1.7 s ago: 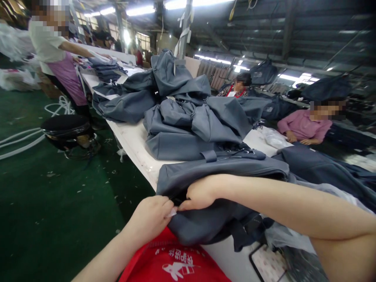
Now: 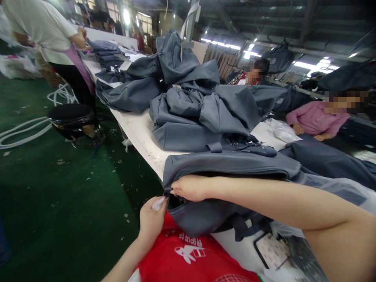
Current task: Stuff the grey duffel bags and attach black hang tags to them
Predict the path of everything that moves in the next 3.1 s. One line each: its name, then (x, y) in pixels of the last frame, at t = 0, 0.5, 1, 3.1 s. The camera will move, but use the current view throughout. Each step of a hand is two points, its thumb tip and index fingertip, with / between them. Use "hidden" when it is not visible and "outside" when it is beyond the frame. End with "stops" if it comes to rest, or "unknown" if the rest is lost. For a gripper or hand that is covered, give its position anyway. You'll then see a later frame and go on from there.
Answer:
grey duffel bag: (226, 192) (230, 191) (237, 203) (225, 162)
crumpled white paper scraps: (158, 204) (157, 200) (187, 148) (162, 182)
folded grey shoulder strap: (176, 199) (195, 202) (212, 204) hidden
left hand: (168, 198)/(166, 203) (165, 193)/(164, 194) (203, 148)/(193, 153) (172, 165)/(167, 158)
right hand: (172, 194)/(178, 198) (179, 201)/(181, 191) (246, 213)/(242, 208) (286, 140)/(285, 137)

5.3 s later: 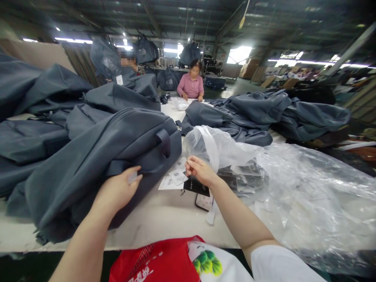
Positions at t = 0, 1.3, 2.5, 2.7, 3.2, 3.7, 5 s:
grey duffel bag: (106, 168) (110, 177) (110, 177) (110, 177) (110, 177) (109, 169) (122, 163)
black and white hang tags on a string: (191, 183) (177, 180) (176, 193) (155, 206) outside (90, 228) (90, 196)
crumpled white paper scraps: (133, 178) (166, 182) (169, 193) (149, 192) (119, 263) (63, 219) (74, 197)
left hand: (141, 174)/(141, 169) (171, 180)/(168, 181) (168, 194)/(176, 182) (161, 191)/(162, 193) (142, 266)/(141, 267) (79, 200)/(92, 195) (83, 161)/(91, 164)
right hand: (187, 161)/(188, 164) (189, 177)/(185, 179) (173, 200)/(173, 205) (177, 210)/(172, 199) (153, 216)/(154, 208) (126, 166)/(118, 165) (115, 194)/(106, 198)

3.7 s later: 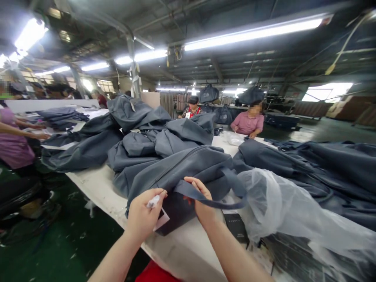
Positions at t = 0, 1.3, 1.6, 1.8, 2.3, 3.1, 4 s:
black and white hang tags on a string: (161, 219) (162, 195) (165, 191) (165, 196) (176, 199) (189, 202) (186, 209)
crumpled white paper scraps: (153, 202) (153, 191) (157, 189) (157, 192) (158, 198) (160, 211) (156, 198)
left hand: (164, 194)/(167, 195) (165, 168)/(166, 171) (165, 167)/(165, 169) (164, 172)/(168, 171) unknown
right hand: (193, 183)/(185, 180) (183, 201)/(175, 201) (176, 237)/(166, 211) (184, 217)/(177, 190) (158, 245)/(154, 211) (192, 228)/(182, 215) (191, 210)/(191, 207)

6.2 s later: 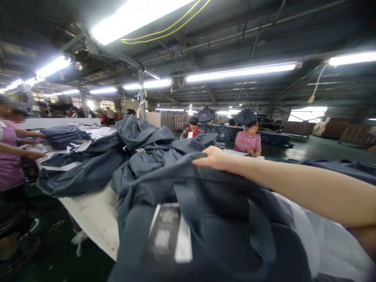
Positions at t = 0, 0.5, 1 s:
grey duffel bag: (206, 223) (172, 105) (192, 137)
black and white hang tags on a string: (169, 233) (201, 98) (179, 126)
right hand: (193, 162)/(201, 166) (184, 116)/(182, 118) (179, 238)/(177, 239)

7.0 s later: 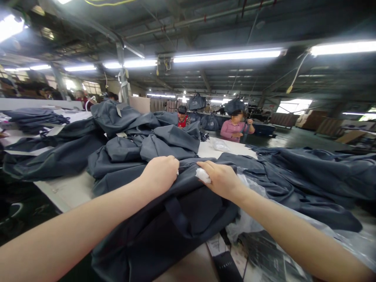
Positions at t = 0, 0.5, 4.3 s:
grey duffel bag: (167, 223) (173, 208) hidden
left hand: (174, 168)/(174, 170) (87, 222)/(93, 226) unknown
right hand: (203, 176)/(197, 164) (198, 169)/(194, 163) (95, 204)/(99, 202)

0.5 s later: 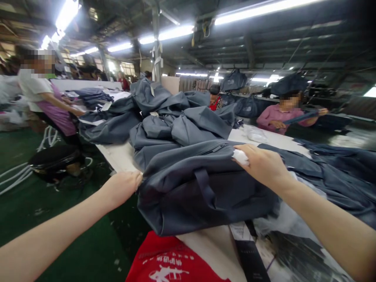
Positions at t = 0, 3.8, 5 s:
grey duffel bag: (206, 188) hidden (175, 185)
folded grey shoulder strap: hidden (123, 162) (138, 200)
right hand: (238, 156)/(234, 149) (143, 169)/(144, 168) (142, 209)/(136, 199)

